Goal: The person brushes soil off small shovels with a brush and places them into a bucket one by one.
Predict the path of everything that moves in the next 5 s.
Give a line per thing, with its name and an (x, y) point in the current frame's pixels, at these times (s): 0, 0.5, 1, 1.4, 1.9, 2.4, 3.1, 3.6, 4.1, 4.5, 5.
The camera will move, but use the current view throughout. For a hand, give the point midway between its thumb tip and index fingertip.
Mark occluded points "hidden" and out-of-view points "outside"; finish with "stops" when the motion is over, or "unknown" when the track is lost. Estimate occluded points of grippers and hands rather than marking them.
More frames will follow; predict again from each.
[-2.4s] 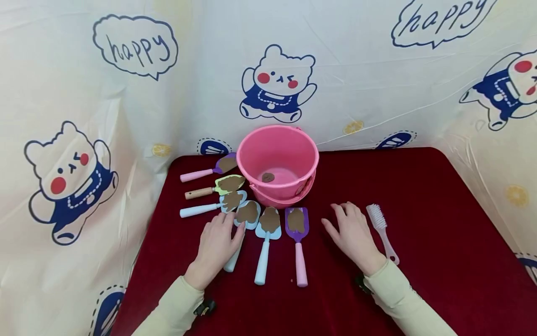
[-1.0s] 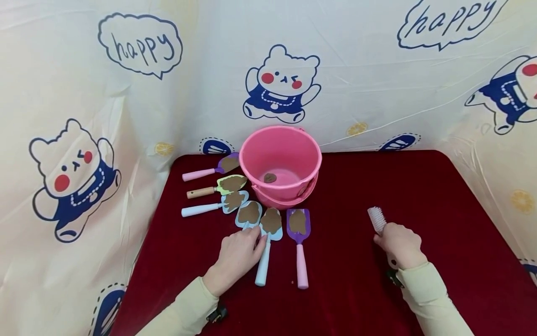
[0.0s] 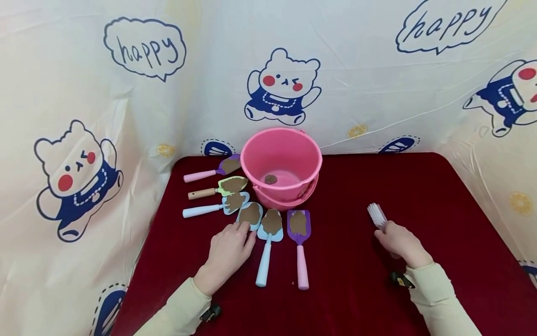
pale pink scrub brush: (381, 221) (369, 212) (357, 215) (353, 218) (355, 220) (354, 224) (352, 223) (330, 230) (337, 227) (333, 228) (331, 226)
purple square shovel with pink handle: (300, 245) (300, 245) (300, 245) (300, 245) (300, 244) (298, 242) (296, 237) (305, 227) stops
left hand: (243, 235) (243, 233) (253, 241) (291, 263) (291, 265) (278, 257) (276, 251) (284, 241) stops
right hand: (374, 238) (366, 220) (354, 223) (347, 227) (346, 229) (347, 232) (344, 232) (324, 238) stops

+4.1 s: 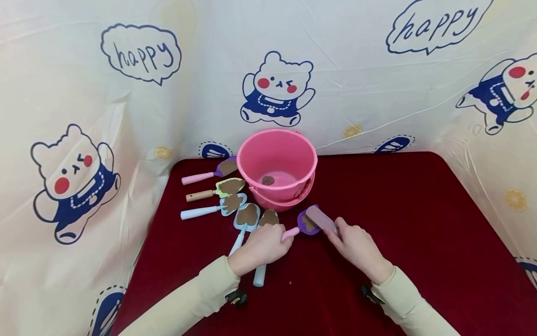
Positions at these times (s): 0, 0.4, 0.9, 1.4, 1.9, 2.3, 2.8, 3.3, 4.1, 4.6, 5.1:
pale pink scrub brush: (325, 222) (322, 224) (321, 223) (320, 222) (314, 225) (320, 220) (319, 222) (316, 228) (323, 222) stops

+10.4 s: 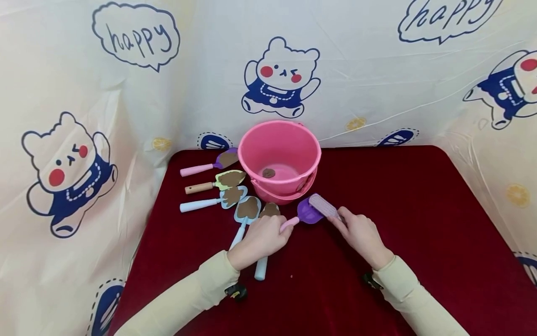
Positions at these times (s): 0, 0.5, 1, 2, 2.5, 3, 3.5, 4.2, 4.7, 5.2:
pale pink scrub brush: (328, 211) (328, 211) (325, 213) (320, 216) (327, 210) (327, 210) (338, 203) (342, 213) (334, 221) (338, 218)
purple square shovel with pink handle: (299, 218) (300, 218) (299, 217) (301, 217) (302, 217) (302, 216) (303, 217) (303, 213) (308, 215) (311, 216)
right hand: (327, 221) (328, 222) (327, 224) (324, 225) (328, 221) (329, 222) (337, 215) (345, 225) (333, 232) (334, 228)

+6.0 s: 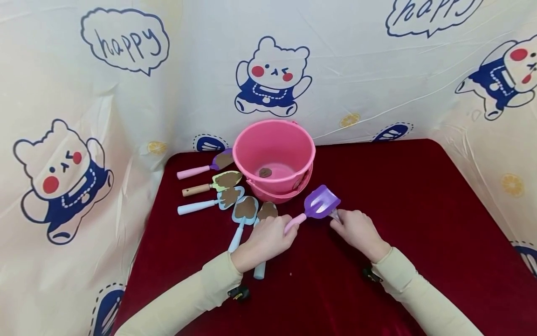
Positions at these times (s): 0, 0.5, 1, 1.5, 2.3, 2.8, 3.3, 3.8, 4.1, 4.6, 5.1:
pale pink scrub brush: (335, 216) (335, 217) (333, 218) (336, 215) (335, 215) (348, 206) (348, 201) (340, 208) (338, 211) (336, 215) (334, 216)
purple square shovel with pink handle: (305, 215) (308, 216) (307, 216) (305, 215) (307, 215) (303, 209) (276, 167) (259, 157) (258, 148) (257, 165) (249, 162)
left hand: (284, 231) (285, 231) (286, 231) (283, 231) (285, 232) (281, 225) (254, 179) (242, 162) (239, 157) (240, 156) (230, 149)
right hand: (331, 225) (332, 225) (330, 227) (332, 224) (335, 223) (347, 219) (348, 214) (345, 218) (342, 221) (341, 224) (340, 226)

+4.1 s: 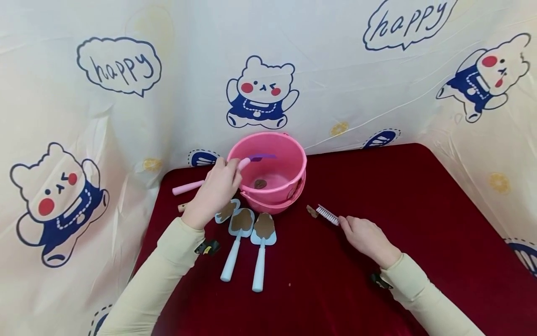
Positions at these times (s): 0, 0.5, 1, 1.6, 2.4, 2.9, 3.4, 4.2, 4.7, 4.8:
pale pink scrub brush: (331, 217) (330, 222) (329, 222) (326, 223) (325, 220) (324, 221) (325, 221) (313, 225) stops
purple square shovel with pink handle: (250, 160) (250, 176) (242, 173) (276, 177) stops
light blue pointed shovel: (262, 247) (262, 247) (262, 247) (262, 247) (262, 247) (268, 246) (277, 245) (289, 228) stops
left hand: (232, 168) (233, 168) (223, 161) (235, 216) (256, 263) (251, 255) (257, 257) (271, 244) (275, 240) (275, 239)
right hand: (336, 227) (336, 230) (334, 232) (332, 232) (331, 229) (331, 229) (331, 230) (315, 236) stops

